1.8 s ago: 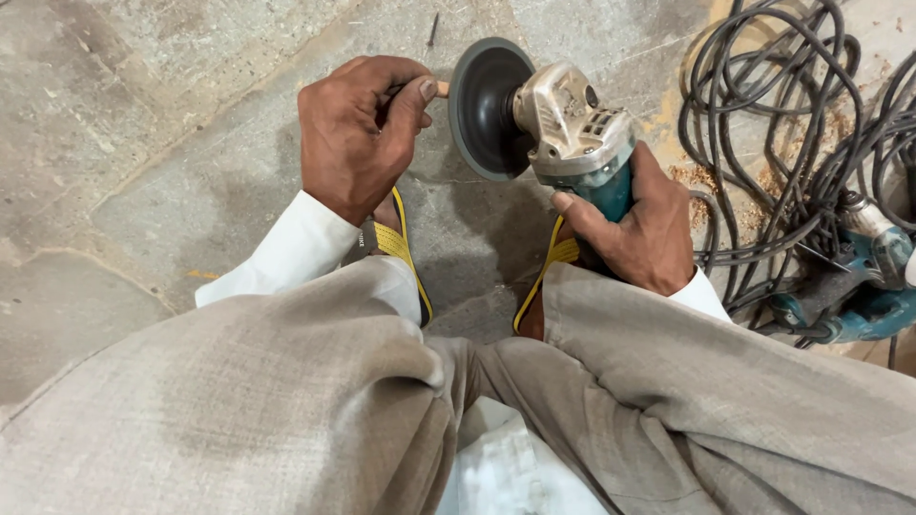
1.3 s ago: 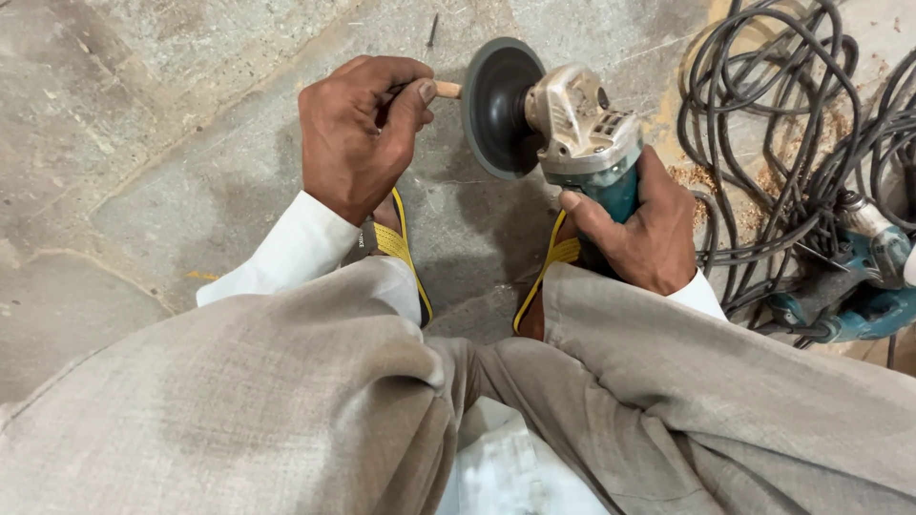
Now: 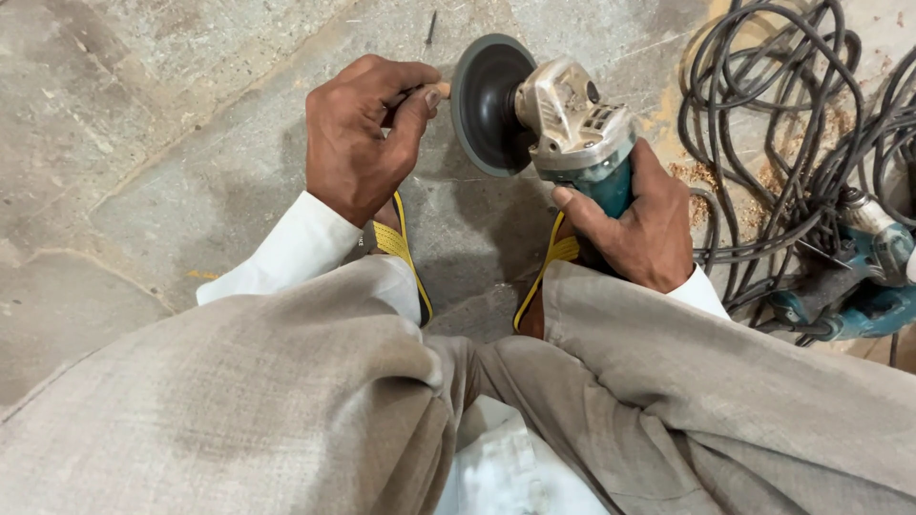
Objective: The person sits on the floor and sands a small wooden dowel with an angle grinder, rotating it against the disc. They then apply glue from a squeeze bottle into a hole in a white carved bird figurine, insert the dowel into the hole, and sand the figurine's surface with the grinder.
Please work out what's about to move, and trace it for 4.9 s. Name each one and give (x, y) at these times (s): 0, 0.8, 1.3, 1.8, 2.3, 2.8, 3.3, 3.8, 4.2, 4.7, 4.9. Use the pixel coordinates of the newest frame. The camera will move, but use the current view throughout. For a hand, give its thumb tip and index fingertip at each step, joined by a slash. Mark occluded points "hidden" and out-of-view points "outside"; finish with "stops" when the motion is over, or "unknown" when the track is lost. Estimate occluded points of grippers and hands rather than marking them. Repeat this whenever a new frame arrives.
teal and silver angle grinder: (574, 136) (572, 139) (569, 135) (576, 134) (584, 140) (577, 144) (569, 142) (562, 140) (607, 143) (620, 155) (626, 155)
left hand: (432, 92)/(436, 77) (421, 87)/(426, 78) (425, 87)/(429, 82) (427, 86)/(430, 84) (422, 83)/(424, 82) (420, 81)/(424, 85) (421, 78)/(425, 86) (421, 78)/(427, 85) (404, 76)/(411, 77) (417, 94)/(422, 70) (421, 91)/(426, 69)
right hand: (559, 193)/(607, 142) (558, 195)/(600, 144) (557, 192)/(599, 142) (563, 190)/(604, 145) (568, 192)/(610, 152) (563, 194)/(604, 150) (558, 198)/(604, 164) (553, 196)/(593, 145) (594, 196)/(621, 162) (621, 210)/(613, 179) (627, 207)/(611, 187)

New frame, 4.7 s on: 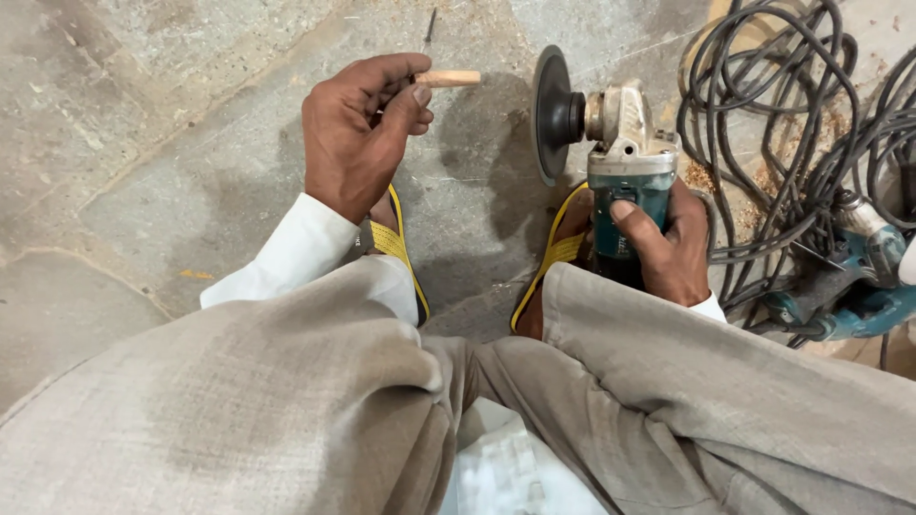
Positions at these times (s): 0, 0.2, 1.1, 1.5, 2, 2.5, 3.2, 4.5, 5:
teal and silver angle grinder: (624, 154) (630, 155) (583, 137) (595, 140) (585, 143) stops
left hand: (421, 88)/(426, 64) (425, 85)/(431, 63) (435, 92)/(439, 71) (431, 88)/(435, 67) (426, 87)/(430, 75) (427, 85)/(429, 77) (428, 86)/(427, 83) stops
right hand: (625, 210)/(615, 179) (630, 207)/(613, 187) (575, 191)/(604, 139) (585, 189)/(612, 138) (572, 192)/(611, 148) (569, 191)/(608, 147) (573, 193)/(611, 156) (576, 194)/(612, 159) (572, 195)/(614, 152)

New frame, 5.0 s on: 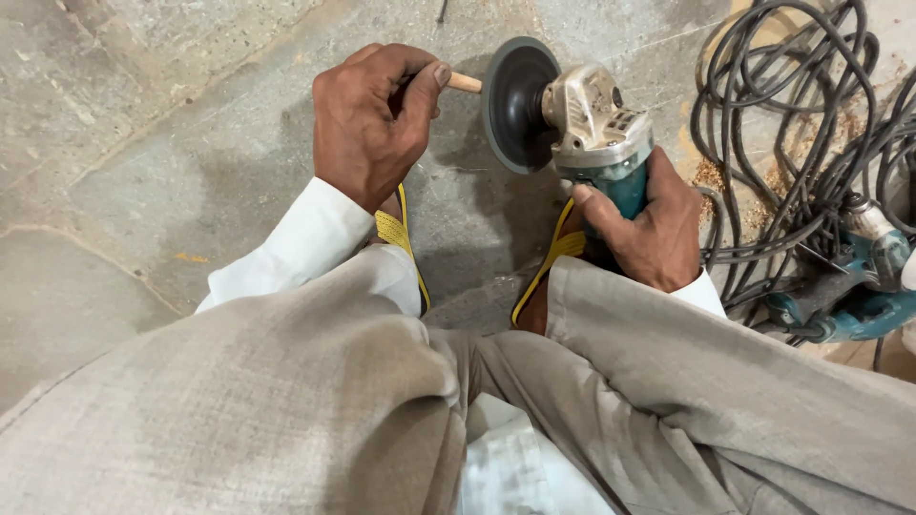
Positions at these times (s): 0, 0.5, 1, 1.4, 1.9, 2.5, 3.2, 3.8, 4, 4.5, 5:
teal and silver angle grinder: (595, 140) (586, 138) (582, 135) (592, 139) (596, 142) (592, 144) (632, 148) (653, 155) (646, 157) (592, 142) (603, 144)
left hand: (442, 69)/(438, 69) (440, 64)/(438, 70) (443, 67)/(443, 69) (445, 66)/(443, 72) (445, 64)/(438, 72) (443, 62)/(435, 76) (419, 63)/(422, 70) (427, 76)/(437, 56) (441, 80)/(443, 57) (445, 86)/(455, 70) (449, 81)/(450, 67)
right hand: (581, 190)/(624, 146) (573, 190)/(616, 138) (570, 190)/(610, 143) (578, 191)/(620, 140) (582, 192)/(622, 151) (578, 192)/(619, 150) (629, 198)/(633, 170) (659, 213)/(627, 193) (650, 209)/(627, 196) (581, 196)/(616, 145) (586, 196)/(621, 151)

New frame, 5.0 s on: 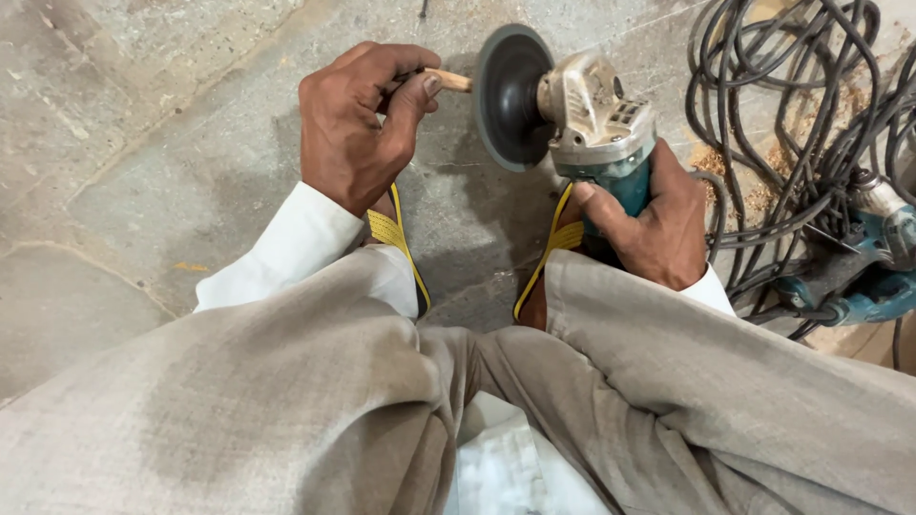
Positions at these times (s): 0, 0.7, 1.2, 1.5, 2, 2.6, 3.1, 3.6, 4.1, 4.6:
teal and silver angle grinder: (595, 133) (580, 133) (590, 134) (581, 136) (572, 133) (571, 144) (579, 140) (594, 144) (589, 147) (579, 147)
left hand: (432, 76)/(433, 62) (432, 75)/(431, 74) (429, 71)/(431, 69) (427, 70)/(431, 64) (430, 70)/(430, 69) (432, 73)/(428, 77) (430, 71)/(429, 77) (430, 74)/(429, 73) (434, 69)/(430, 76) (435, 73)/(429, 86)
right hand: (580, 187)/(615, 140) (566, 189)/(606, 140) (577, 186)/(614, 136) (572, 187)/(608, 141) (563, 191)/(605, 145) (561, 198)/(598, 141) (567, 196)/(606, 145) (577, 199)/(613, 145) (572, 203)/(615, 154) (565, 203)/(606, 151)

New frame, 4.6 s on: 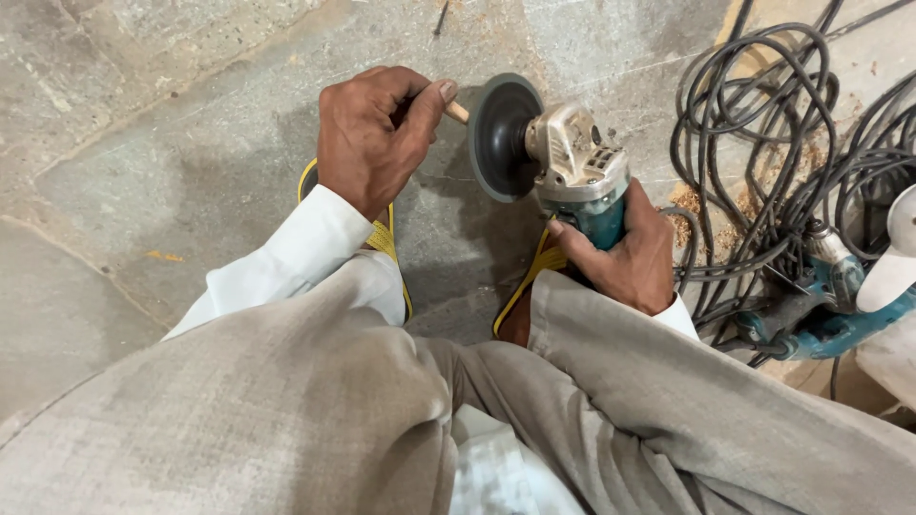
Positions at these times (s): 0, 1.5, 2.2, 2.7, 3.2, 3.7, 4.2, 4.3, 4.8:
small wooden dowel: (455, 110) (456, 96) (473, 101) (457, 100) (462, 102) stops
teal and silver angle grinder: (574, 172) (629, 181) (612, 175) (576, 166) (579, 163) (579, 164) (589, 171) (579, 168) (587, 173)
left hand: (447, 86)/(438, 98) (432, 79)/(432, 61) (451, 99)/(458, 80) (453, 99)/(456, 90) stops
right hand: (557, 224)/(598, 177) (621, 238)/(610, 213) (606, 221)/(613, 193) (562, 217)/(600, 164) (563, 215)/(603, 170) (562, 216)/(603, 163) (576, 222)/(611, 178) (564, 223)/(603, 173) (571, 225)/(605, 177)

